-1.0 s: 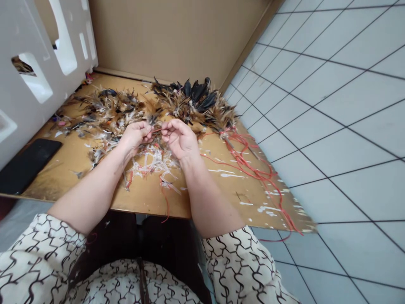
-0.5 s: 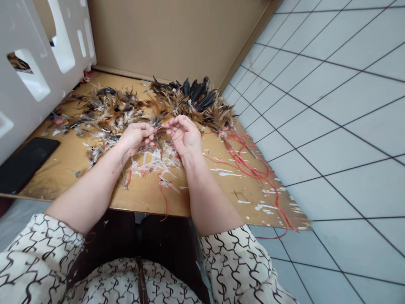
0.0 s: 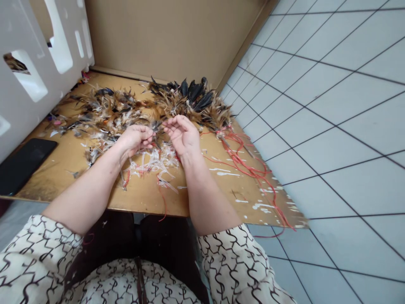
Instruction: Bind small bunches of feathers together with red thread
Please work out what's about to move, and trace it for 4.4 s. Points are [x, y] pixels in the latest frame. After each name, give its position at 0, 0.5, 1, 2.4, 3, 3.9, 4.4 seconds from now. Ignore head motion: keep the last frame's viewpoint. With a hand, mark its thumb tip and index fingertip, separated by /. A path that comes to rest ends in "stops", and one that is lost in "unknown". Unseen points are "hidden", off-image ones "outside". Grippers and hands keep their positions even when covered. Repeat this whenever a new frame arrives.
small brown feather bunch with red thread: [159, 128] [154, 138] [170, 134] [151, 138] [162, 145] [155, 138] [152, 139]
left hand: [158, 135]/[153, 135] [147, 137]/[149, 140] [158, 138]/[156, 142] [146, 135]/[148, 133] [159, 149]/[153, 151] [151, 134]/[150, 132] [152, 135]/[150, 135]
right hand: [174, 115]/[176, 121] [155, 122]/[159, 130] [169, 121]/[172, 125] [152, 130]/[155, 133] [159, 134]/[162, 137] [154, 125]/[156, 130] [152, 134]/[150, 128]

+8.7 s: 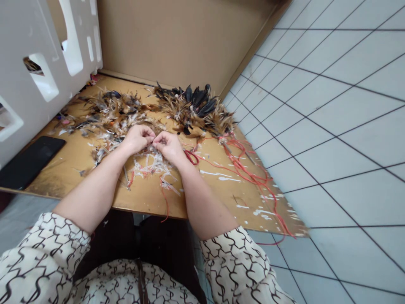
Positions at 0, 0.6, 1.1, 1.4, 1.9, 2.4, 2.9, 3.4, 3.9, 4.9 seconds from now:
small brown feather bunch with red thread: [153, 145] [157, 147] [158, 147] [155, 146] [153, 143] [156, 142] [157, 140] [156, 139] [153, 134] [156, 130]
left hand: [153, 140]/[154, 139] [155, 143]/[155, 143] [156, 145]/[155, 144] [153, 145]/[155, 138] [150, 144]/[155, 139] [154, 144]/[157, 138] [157, 139]/[158, 136] [153, 137]/[155, 135] [147, 134]/[148, 130] [154, 136]/[150, 129]
right hand: [153, 145]/[155, 144] [156, 143]/[160, 140] [157, 145]/[160, 142] [154, 144]/[158, 142] [156, 143]/[152, 143] [160, 139]/[152, 139] [163, 138]/[157, 139] [161, 136]/[156, 139] [157, 138]/[154, 142] [153, 132]/[156, 140]

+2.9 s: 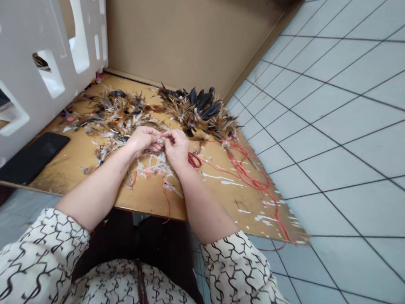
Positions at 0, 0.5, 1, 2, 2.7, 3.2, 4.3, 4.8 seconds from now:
small brown feather bunch with red thread: [161, 141] [160, 140] [158, 134] [161, 131] [168, 139] [190, 116] hidden hidden
red-handled scissors: [194, 160] [194, 160] [194, 160] [194, 160] [194, 160] [194, 160] [187, 154] [196, 143]
left hand: [161, 140]/[163, 137] [157, 138]/[160, 136] [151, 134]/[153, 131] [159, 137]/[155, 129] [159, 141]/[157, 137] [157, 136]/[155, 134] [158, 140]/[158, 139] [159, 141]/[158, 139]
right hand: [167, 139]/[161, 139] [165, 137]/[160, 140] [161, 139]/[158, 143] [158, 133]/[161, 141] [165, 132]/[175, 138] [183, 126]/[188, 126] [190, 156]/[186, 151] [196, 141]/[196, 137]

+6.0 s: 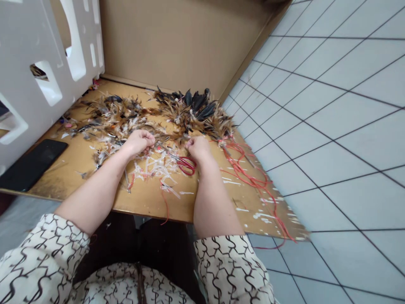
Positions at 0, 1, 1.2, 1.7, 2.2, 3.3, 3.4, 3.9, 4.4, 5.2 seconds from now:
small bunch of slender brown feathers: hidden [135, 123] [132, 126] [127, 130] [129, 130] [156, 134] stops
left hand: [154, 143]/[154, 142] [133, 127]/[133, 125] [127, 130]/[131, 127] [122, 138]/[127, 136] [123, 138]/[129, 133] [156, 137]/[152, 133] [158, 138]/[153, 134] [160, 141]/[155, 137] [159, 140]/[156, 140] [163, 143]/[155, 138]
right hand: [188, 146]/[184, 146] [168, 155]/[172, 155] [170, 143]/[173, 147] [162, 156]/[168, 160] [156, 147]/[160, 151] [148, 142]/[153, 145] [147, 142]/[155, 145] [154, 141]/[158, 143] [154, 135]/[161, 142] [158, 143]/[161, 147]

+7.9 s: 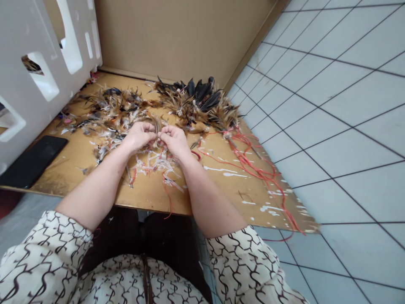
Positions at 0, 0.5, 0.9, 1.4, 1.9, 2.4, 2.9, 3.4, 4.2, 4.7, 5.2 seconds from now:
left hand: [157, 137]/[153, 136] [158, 137]/[155, 137] [153, 126]/[146, 128] [150, 129]/[147, 127] [146, 128]/[142, 123] [144, 121]/[142, 119] [148, 123]/[144, 122] [148, 124]/[144, 122] [144, 112]/[150, 114] [155, 118]/[157, 115] [162, 128]/[166, 122]
right hand: [157, 133]/[161, 135] [154, 132]/[158, 134] [151, 134]/[159, 141] [154, 130]/[159, 140] [146, 128]/[152, 138] [152, 127]/[158, 136] [151, 128]/[159, 137] [152, 130]/[158, 137] [167, 122]/[173, 131] [171, 123]/[177, 133] [173, 123]/[179, 132]

